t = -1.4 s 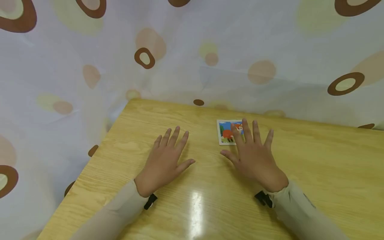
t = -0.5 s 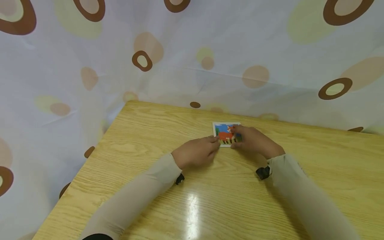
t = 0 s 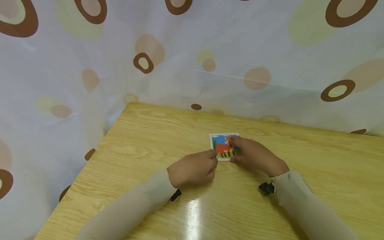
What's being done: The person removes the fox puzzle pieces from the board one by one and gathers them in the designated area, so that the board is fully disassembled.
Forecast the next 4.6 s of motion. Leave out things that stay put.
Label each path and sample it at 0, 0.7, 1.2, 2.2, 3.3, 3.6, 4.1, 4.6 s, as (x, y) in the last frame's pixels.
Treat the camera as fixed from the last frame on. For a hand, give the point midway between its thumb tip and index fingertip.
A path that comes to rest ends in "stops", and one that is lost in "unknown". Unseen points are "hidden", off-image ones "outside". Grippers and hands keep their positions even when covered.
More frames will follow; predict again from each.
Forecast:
white square puzzle board: (226, 147) (219, 168) (210, 176) stops
sky and treetop corner puzzle piece: (217, 139) (217, 139) (217, 139) (198, 165) (214, 151) (233, 142) (232, 144) hidden
left hand: (217, 166) (215, 189) (209, 197) stops
right hand: (231, 149) (227, 175) (217, 178) (205, 163) (218, 147) (235, 139) (236, 141) (220, 153)

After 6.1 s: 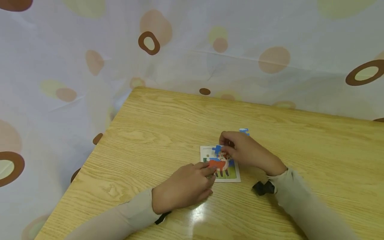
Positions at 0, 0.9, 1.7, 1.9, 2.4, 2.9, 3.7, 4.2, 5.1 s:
white square puzzle board: (220, 163) (212, 156) stops
sky and fox ear puzzle piece: (219, 150) (256, 133) (258, 132) stops
fox face corner puzzle piece: (225, 150) (225, 150) (225, 150) (225, 150) (221, 145) (221, 144) (222, 144) (261, 126) (274, 128)
left hand: (215, 184) (208, 176) (210, 174) stops
right hand: (225, 147) (258, 132) (243, 133) (231, 142) (226, 145) (226, 146) (224, 141) (258, 125) (273, 127)

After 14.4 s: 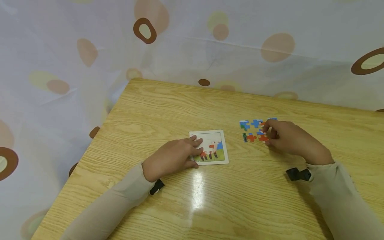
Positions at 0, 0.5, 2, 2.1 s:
left hand: (204, 158) (204, 159) (212, 161) (213, 160)
right hand: (266, 138) (269, 136) (222, 146) (222, 146)

